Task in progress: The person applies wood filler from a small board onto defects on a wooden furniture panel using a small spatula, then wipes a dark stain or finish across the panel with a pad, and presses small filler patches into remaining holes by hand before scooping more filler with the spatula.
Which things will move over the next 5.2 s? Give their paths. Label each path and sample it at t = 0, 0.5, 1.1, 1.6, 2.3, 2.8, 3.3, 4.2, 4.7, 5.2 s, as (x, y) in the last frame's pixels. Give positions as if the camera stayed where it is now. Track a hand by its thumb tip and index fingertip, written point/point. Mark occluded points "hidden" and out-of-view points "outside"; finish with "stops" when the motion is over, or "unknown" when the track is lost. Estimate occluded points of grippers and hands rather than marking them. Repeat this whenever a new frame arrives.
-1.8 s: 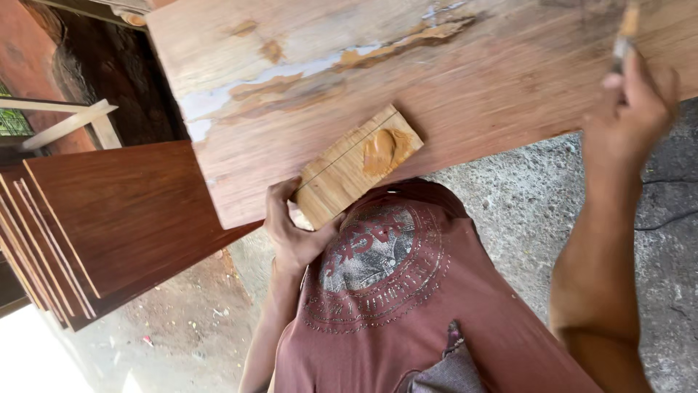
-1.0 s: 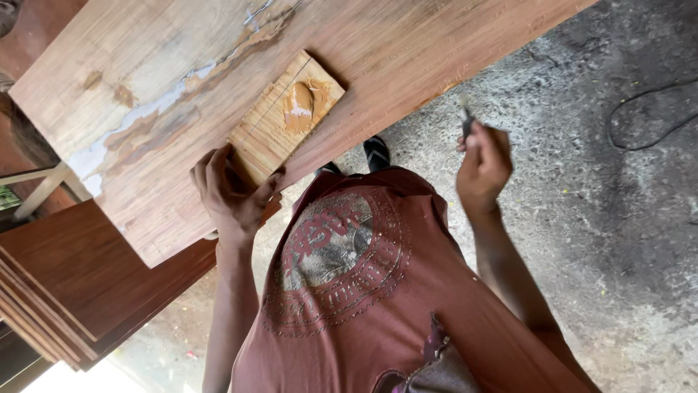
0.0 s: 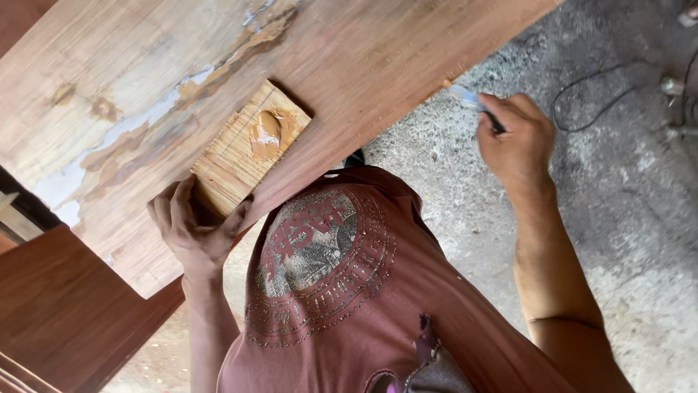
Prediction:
small wooden board with filler: (250, 150) (254, 146) (250, 146) (251, 146) (250, 140) (247, 141) (245, 145) (239, 164) (226, 179) (226, 180)
small black-handled spatula: (482, 108) (342, 45) (345, 12) (317, 21) (308, 12) (304, 15) (312, 1) (305, 59) (231, 52) (236, 58)
left hand: (250, 203)/(192, 177) (256, 197)/(198, 172) (255, 195)/(198, 168) (253, 194)/(196, 171) (253, 193)/(195, 167) (250, 193)/(192, 169) (251, 196)/(192, 172) (245, 218)/(184, 191) (238, 228)/(176, 205) (241, 226)/(176, 203)
right hand: (488, 112)/(489, 94) (375, 49)/(356, 37) (349, 14)/(340, 14) (340, 10)/(320, 20) outside/(318, 7) (334, 10)/(316, 21) outside/(326, 2) (329, 47)/(311, 51) (253, 56)/(239, 56) (263, 58)/(242, 56)

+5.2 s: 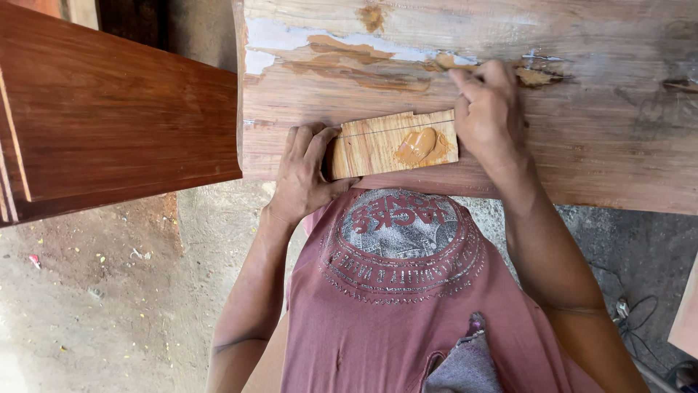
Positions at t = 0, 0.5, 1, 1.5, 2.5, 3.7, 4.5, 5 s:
small wooden board with filler: (394, 143) (397, 144) (393, 144) (390, 147) (393, 146) (377, 143) stops
small black-handled spatula: (458, 72) (474, 81) (460, 87) (400, 65) (424, 55) (429, 79) (430, 74) (415, 104)
left hand: (356, 180)/(335, 126) (356, 181)/(339, 127) (354, 184)/(340, 127) (362, 189)/(347, 131) (366, 190)/(351, 130) (338, 137)/(320, 114) (176, 74)/(157, 69) (342, 120)/(332, 103)
right hand: (475, 87)/(464, 75) (481, 105)/(476, 87) (482, 102)/(468, 88) (415, 76)/(402, 70) (433, 65)/(422, 59) (433, 81)/(413, 76) (437, 79)/(423, 75) (417, 107)/(390, 98)

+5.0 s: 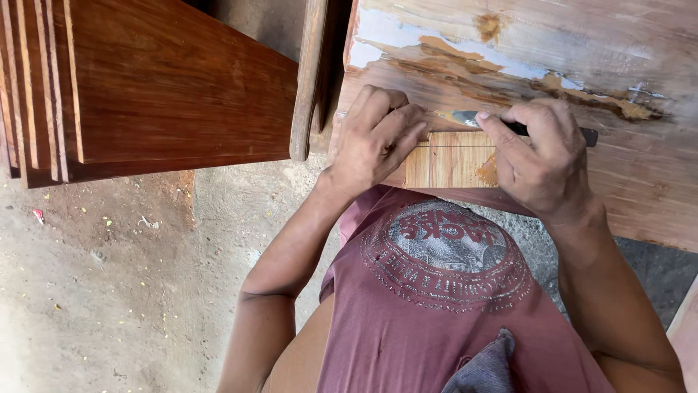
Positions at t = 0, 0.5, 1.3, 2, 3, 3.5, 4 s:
small wooden board with filler: (458, 159) (458, 159) (494, 160) (447, 154) stops
small black-handled spatula: (506, 126) (521, 130) (523, 191) (514, 88) (501, 67) (499, 72) (482, 85)
left hand: (423, 128)/(419, 111) (257, 62)/(256, 71) (429, 198)/(426, 128) (382, 186)/(388, 118) (394, 187)/(397, 122) stops
right hand: (505, 128)/(482, 115) (540, 144)/(527, 128) (540, 209)/(533, 190) (541, 104)/(526, 91) (527, 84)/(507, 72) (527, 91)/(509, 79) (509, 94)/(491, 87)

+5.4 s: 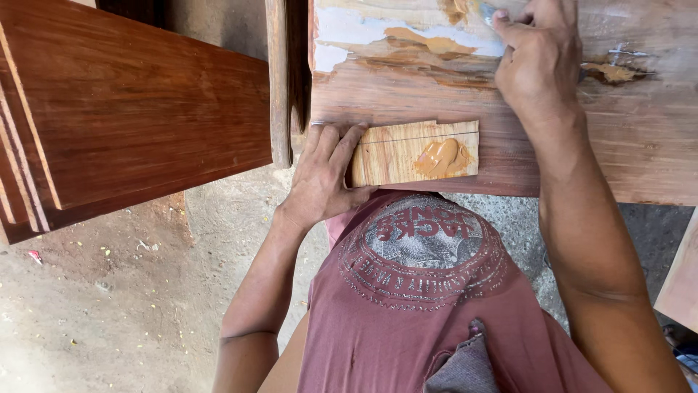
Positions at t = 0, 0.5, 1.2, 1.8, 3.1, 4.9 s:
small wooden board with filler: (414, 153) (411, 153) (442, 153) (575, 255) (613, 149) (620, 141)
small black-handled spatula: (493, 15) (467, 40) (550, 194) (604, 312) (599, 163) (606, 156)
left hand: (370, 192)/(361, 122) (362, 192)/(354, 121) (398, 191)/(390, 126) (534, 279)/(528, 224) (596, 150)/(605, 120) unknown
right hand: (505, 27)/(497, 23) (497, 53)/(480, 37) (575, 218)/(581, 202) (616, 326)/(623, 322) (629, 160)/(626, 150) outside

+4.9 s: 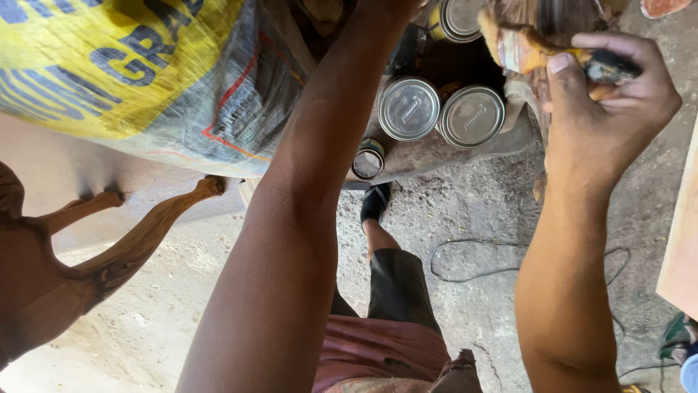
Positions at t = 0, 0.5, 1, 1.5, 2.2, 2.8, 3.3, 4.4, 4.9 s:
yellow-handled paintbrush: (551, 55) (504, 3) outside outside (591, 7) outside outside hidden hidden
round stained can lid: hidden (361, 42) (388, 153) (358, 229) (387, 117) stops

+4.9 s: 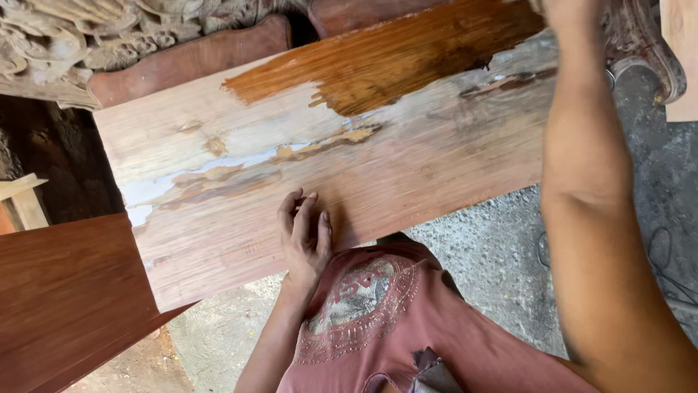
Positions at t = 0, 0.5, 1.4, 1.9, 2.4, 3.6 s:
yellow-handled paintbrush: hidden hidden (441, 134) (583, 91) (569, 41) (429, 96)

